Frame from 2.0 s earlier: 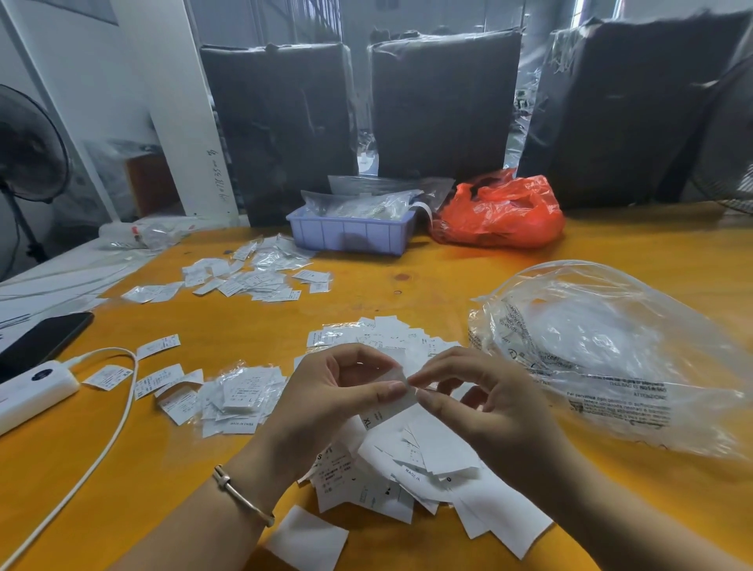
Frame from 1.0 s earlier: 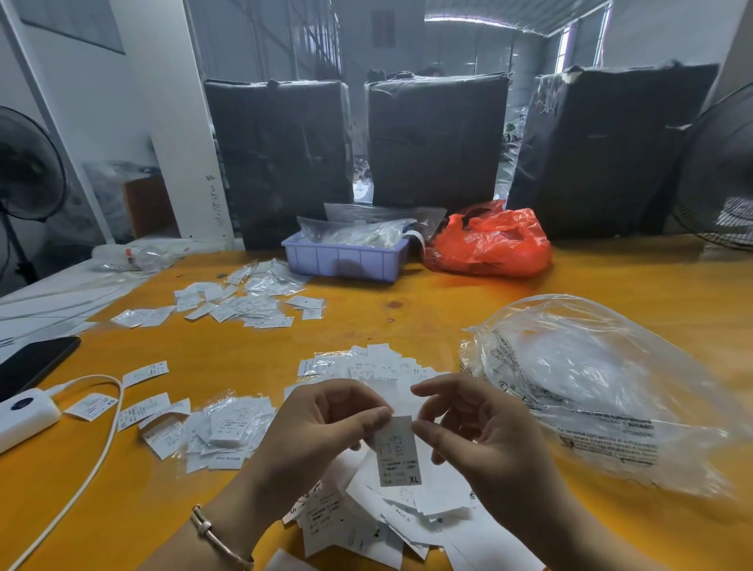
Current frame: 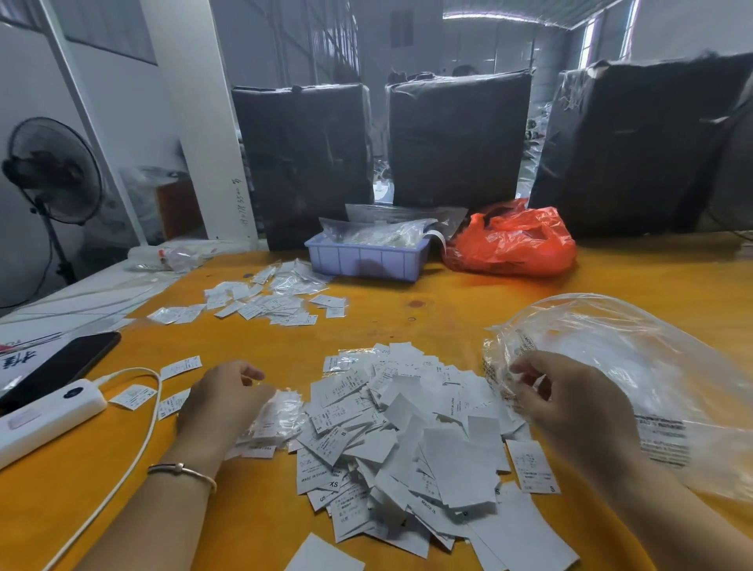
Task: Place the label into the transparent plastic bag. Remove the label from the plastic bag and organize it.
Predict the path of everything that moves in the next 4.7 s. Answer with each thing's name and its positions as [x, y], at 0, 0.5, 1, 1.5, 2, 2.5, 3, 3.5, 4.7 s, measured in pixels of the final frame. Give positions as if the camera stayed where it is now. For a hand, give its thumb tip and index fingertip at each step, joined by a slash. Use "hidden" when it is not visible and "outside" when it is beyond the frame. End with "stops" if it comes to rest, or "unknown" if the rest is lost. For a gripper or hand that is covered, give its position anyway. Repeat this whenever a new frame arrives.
small clear plastic bag: hidden hidden hidden hidden [515, 348] [439, 406] [409, 402] [410, 400] [411, 395]
left hand: [273, 382]/[265, 377] [329, 373]/[334, 371] [355, 389]/[360, 393] [365, 391]/[370, 397] [379, 394]/[384, 395] [418, 407]/[419, 418] [396, 396]/[394, 410] [400, 396]/[406, 386] [403, 398]/[402, 399]
right hand: [518, 379]/[511, 371] [578, 377]/[574, 373] [595, 375]/[593, 387] [587, 381]/[578, 345] [535, 354]/[533, 358] [456, 406]/[460, 410] [608, 371]/[587, 365] [541, 380]/[531, 360] [485, 394]/[484, 382]

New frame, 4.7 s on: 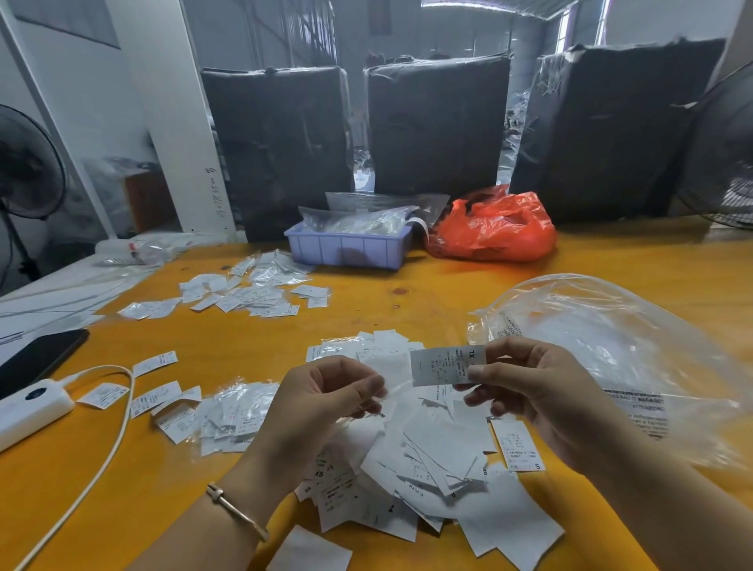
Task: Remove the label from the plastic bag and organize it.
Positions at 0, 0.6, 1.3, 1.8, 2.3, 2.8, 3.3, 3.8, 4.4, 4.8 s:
white printed XL label: [448, 365] [483, 389] [463, 351] [456, 359] [449, 370] [439, 385] [468, 356] [462, 356] [457, 362] [443, 388]
left hand: [386, 382]/[386, 384] [383, 381]/[386, 384] [388, 383]/[390, 387] [388, 384]/[391, 389] [390, 390]/[392, 387] [401, 391]/[401, 398] [387, 385]/[392, 390] [391, 389]/[395, 390] [395, 390]/[399, 391] [402, 394]/[394, 392]
right hand: [469, 375]/[467, 363] [467, 379]/[461, 372] [467, 355]/[448, 347] [457, 368]/[441, 357] [452, 376]/[435, 369] [441, 385]/[427, 387] [461, 372]/[460, 360] [457, 373]/[457, 361] [453, 380]/[453, 368] [440, 399]/[439, 391]

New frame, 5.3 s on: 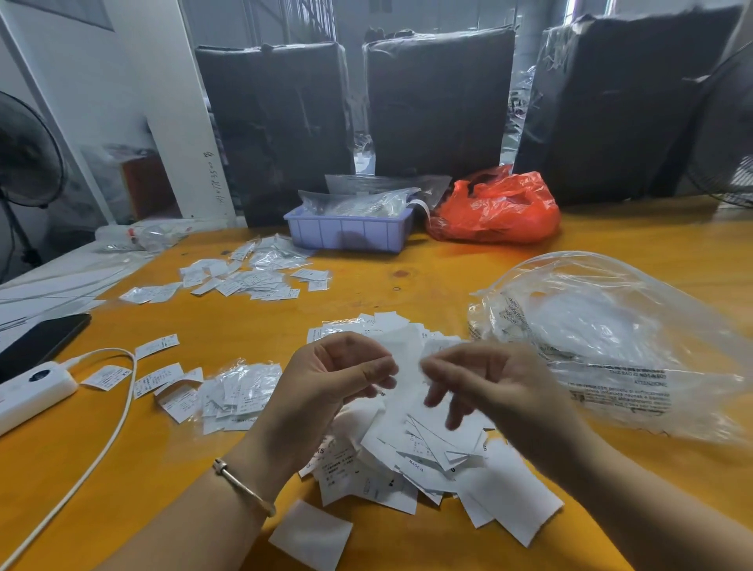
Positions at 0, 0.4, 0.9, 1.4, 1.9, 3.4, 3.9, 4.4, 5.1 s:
white printed XL label: [453, 375] [461, 384] [478, 320] [455, 349] [458, 343] [459, 344] [447, 362] [448, 348] [443, 358]
small clear plastic bag: [406, 357] [416, 389] [407, 378] [408, 378] [410, 379] [410, 377] [407, 379] [407, 376] [415, 389]
left hand: [398, 371]/[392, 362] [420, 389]/[417, 379] [400, 371]/[404, 369] [399, 375]/[406, 369] [402, 374]/[409, 368] [402, 372]/[409, 370] [398, 371]/[407, 372] [400, 371]/[402, 365] [412, 387]/[413, 388]
right hand: [421, 369]/[419, 377] [421, 401]/[428, 416] [479, 326]/[480, 271] [461, 358]/[451, 329] [467, 350]/[459, 329] [466, 350]/[461, 331] [454, 369]/[445, 355] [435, 377]/[426, 379] [423, 381]/[429, 388]

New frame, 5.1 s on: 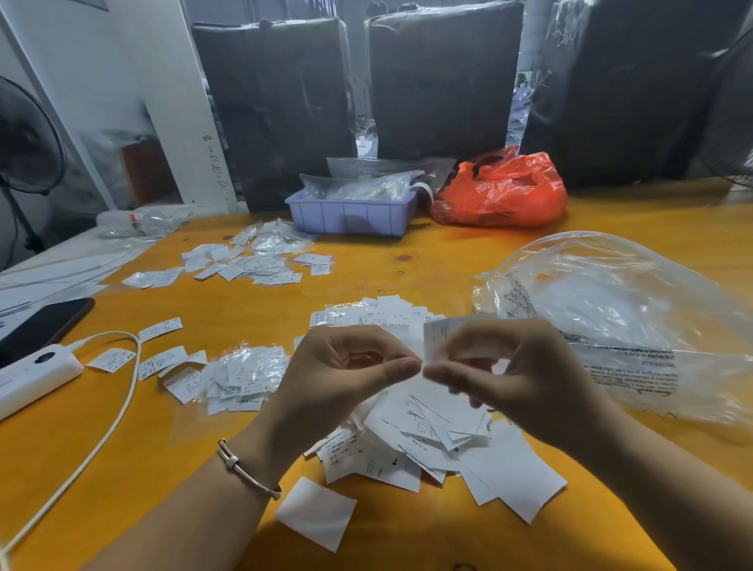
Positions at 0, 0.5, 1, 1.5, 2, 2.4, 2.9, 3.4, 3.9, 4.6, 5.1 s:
white printed XL label: [447, 337] [464, 321] [467, 321] [488, 303] [463, 327] [466, 323] [476, 314] [457, 335] [454, 341] [415, 352] [408, 360]
right hand: [427, 360]/[432, 367] [466, 338]/[456, 275] [472, 335]/[460, 298] [492, 319]/[484, 281] [470, 340]/[456, 303] [474, 338]/[460, 303] [485, 329]/[473, 294] [464, 346]/[451, 313] [464, 349]/[448, 326] [445, 345]/[440, 329] [420, 380]/[426, 350]

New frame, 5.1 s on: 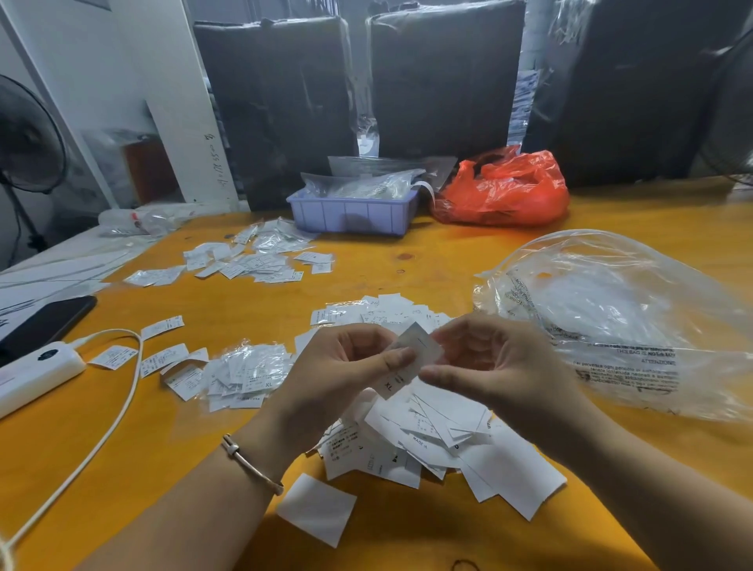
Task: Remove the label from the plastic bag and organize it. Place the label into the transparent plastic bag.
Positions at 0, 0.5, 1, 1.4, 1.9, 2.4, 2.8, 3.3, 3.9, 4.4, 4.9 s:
white printed XL label: [408, 357] [400, 381] [319, 342] hidden hidden hidden hidden hidden hidden hidden hidden
small clear plastic bag: [406, 360] [400, 381] [319, 342] hidden hidden hidden hidden hidden hidden hidden hidden
small clear plastic bag: hidden hidden hidden hidden hidden hidden [573, 296] [420, 350] [380, 339] [393, 340] [398, 343]
blank white label: hidden hidden hidden hidden hidden hidden hidden hidden [443, 398] [434, 396] [447, 413]
left hand: [420, 351]/[416, 364] [407, 360]/[411, 335] [304, 309]/[319, 306] [255, 327]/[273, 330] [322, 323]/[340, 321] [348, 337]/[367, 335] [369, 345]/[390, 341] [419, 354]/[418, 333] [369, 321]/[369, 323] [374, 334]/[378, 335] [386, 346]/[384, 345]
right hand: [421, 377]/[426, 347] [428, 371]/[424, 350] [439, 354]/[432, 336] [468, 331]/[459, 317] [537, 320]/[560, 303] [569, 305]/[583, 315] [595, 273]/[600, 277] [440, 341]/[417, 333] [444, 411]/[441, 372] [423, 413]/[441, 395] [439, 367]/[446, 379]

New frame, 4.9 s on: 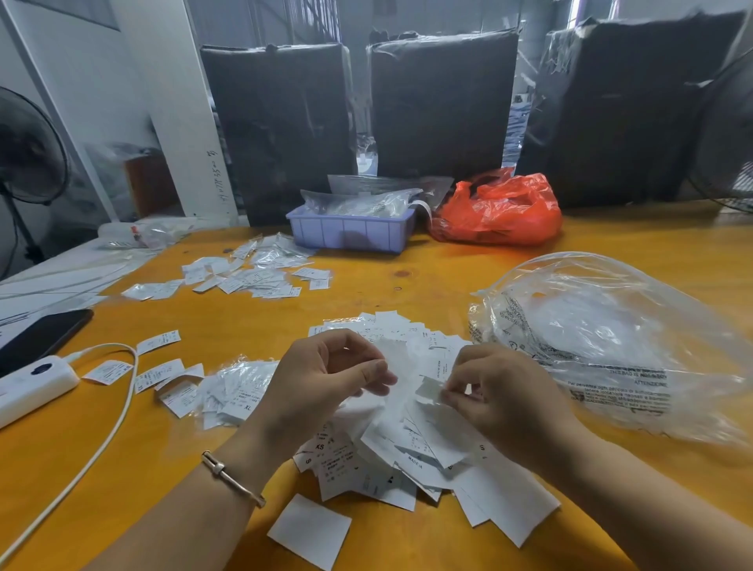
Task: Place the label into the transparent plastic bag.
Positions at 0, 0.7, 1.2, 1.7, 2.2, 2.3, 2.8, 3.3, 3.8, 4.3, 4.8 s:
small clear plastic bag: [394, 361] [393, 362] [396, 364] [400, 362] [401, 362] [402, 363] [404, 372] stops
white printed M label: hidden [450, 378] [461, 335] [454, 338] [457, 342] [456, 344] [452, 349] [451, 357] [449, 357] [446, 353] [465, 365]
white printed label: hidden [468, 413] [483, 417] stops
blank white label: [442, 433] [448, 464] stops
left hand: [383, 365]/[381, 364] [381, 363]/[379, 364] [385, 361]/[383, 363] [390, 362]/[392, 352] [391, 363]/[391, 367] [393, 365]/[393, 368] [401, 376]/[400, 367] stops
right hand: [435, 387]/[442, 398] [455, 372]/[435, 360] [482, 335]/[490, 317] [470, 346]/[450, 310] [476, 348]/[453, 325] [474, 353]/[449, 329] [466, 358]/[456, 308] [465, 364]/[453, 359] [456, 377]/[460, 342] [462, 370]/[459, 346] [469, 359]/[464, 345]

